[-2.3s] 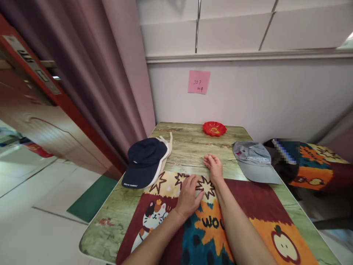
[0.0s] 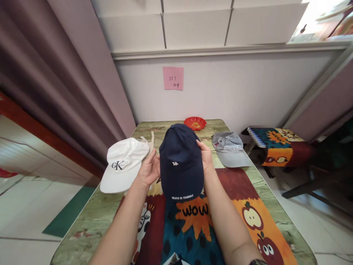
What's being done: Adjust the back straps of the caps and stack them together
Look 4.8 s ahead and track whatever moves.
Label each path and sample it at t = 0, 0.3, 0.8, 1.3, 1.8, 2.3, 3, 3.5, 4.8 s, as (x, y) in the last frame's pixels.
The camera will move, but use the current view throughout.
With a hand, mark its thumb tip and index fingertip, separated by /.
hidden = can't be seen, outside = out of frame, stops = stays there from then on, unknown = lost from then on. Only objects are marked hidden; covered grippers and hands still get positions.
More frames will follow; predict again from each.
navy blue baseball cap: (181, 160) (177, 171) (175, 161) (177, 169) (176, 168) (176, 174) (177, 176) (176, 178) (180, 173)
left hand: (157, 149)/(168, 152) (157, 156)/(159, 149) (163, 159)/(163, 146) (169, 161)/(168, 157) (169, 159)/(172, 158) (173, 155)/(172, 153) (176, 156)/(176, 152) (173, 157)/(169, 158) (172, 157)/(171, 156)
right hand: (194, 141)/(188, 141) (192, 144)/(187, 142) (195, 154)/(192, 151) (178, 159)/(188, 168) (186, 156)/(188, 155) (177, 150)/(178, 153) (173, 152)/(176, 153) (176, 148)/(174, 151) (179, 155)/(180, 159)

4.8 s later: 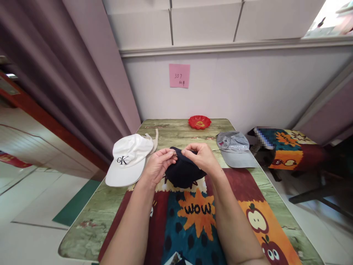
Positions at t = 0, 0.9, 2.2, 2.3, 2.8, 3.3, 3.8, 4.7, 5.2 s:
left hand: (176, 154)/(175, 152) (179, 153)/(178, 154) (180, 155)/(178, 156) (181, 156)/(179, 156) (183, 159)/(178, 155) (183, 160)/(179, 156) (182, 159)/(179, 156) (184, 160)/(178, 155) (179, 156)/(179, 155)

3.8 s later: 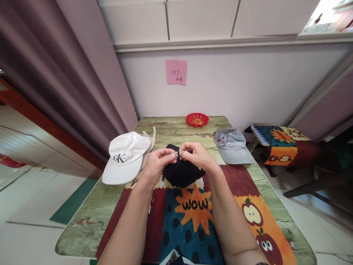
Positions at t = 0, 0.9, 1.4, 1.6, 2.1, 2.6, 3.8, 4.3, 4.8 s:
left hand: (178, 156)/(176, 153) (180, 157)/(174, 152) (175, 154)/(175, 152) (174, 154)/(174, 152) (175, 156)/(173, 153) (174, 156)/(173, 152) (173, 155)/(173, 154) (172, 153)/(171, 154) (171, 154)/(167, 156)
right hand: (182, 154)/(180, 157) (181, 153)/(181, 156) (179, 154)/(178, 157) (178, 154)/(177, 157) (175, 155)/(177, 158) (181, 156)/(181, 158) (177, 158)/(177, 159) (170, 165)/(171, 155) (173, 162)/(174, 159)

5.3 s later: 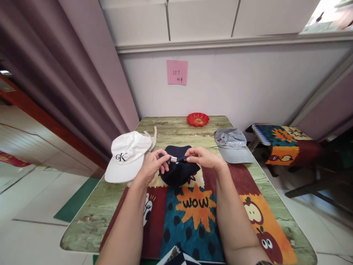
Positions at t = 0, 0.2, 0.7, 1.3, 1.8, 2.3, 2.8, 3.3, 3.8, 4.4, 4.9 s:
left hand: (172, 155)/(168, 158) (169, 152)/(165, 155) (170, 156)/(169, 156) (173, 162)/(172, 163) (171, 162)/(171, 164) (177, 164)/(175, 157) (175, 162)/(175, 155) (176, 161)/(175, 160) (178, 163)/(176, 160) (171, 160)/(172, 160) (172, 162)/(170, 163)
right hand: (186, 160)/(185, 161) (187, 149)/(183, 153) (185, 174)/(184, 168) (185, 170)/(186, 168) (184, 160)/(187, 167) (178, 162)/(178, 165) (181, 160)/(176, 161) (180, 160)/(176, 162) (179, 162)/(179, 166) (189, 163)/(191, 165) (190, 161)/(192, 163)

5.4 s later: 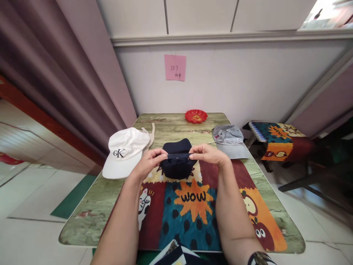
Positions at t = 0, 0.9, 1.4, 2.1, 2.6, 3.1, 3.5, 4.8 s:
navy blue baseball cap: (178, 159) (178, 155) (173, 142) (183, 141) (230, 137) stops
left hand: (169, 156)/(167, 159) (164, 159)/(167, 158) (154, 117)/(157, 115) (160, 139)/(164, 138) (170, 164)/(171, 164) stops
right hand: (189, 159)/(190, 161) (191, 165)/(188, 156) (215, 122)/(191, 127) (199, 148)/(198, 145) (242, 150)/(243, 147) (240, 149)/(243, 151) (234, 150)/(238, 154) (184, 147)/(185, 152)

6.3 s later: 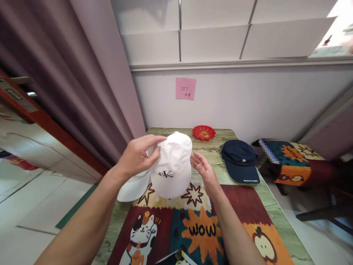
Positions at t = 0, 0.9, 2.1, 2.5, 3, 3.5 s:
white CK baseball cap: (172, 164) (186, 166) (189, 175) (191, 172) (192, 171) (189, 171)
left hand: (160, 148)/(168, 140) (166, 154)/(171, 151) (184, 173)/(184, 166) (184, 168)/(186, 165) (183, 166)/(185, 161) (187, 170)/(183, 166)
right hand: (196, 165)/(194, 154) (205, 163)/(203, 153) (198, 183)/(193, 180) (202, 167)/(199, 163) (204, 163)/(205, 167) (194, 166)/(194, 169)

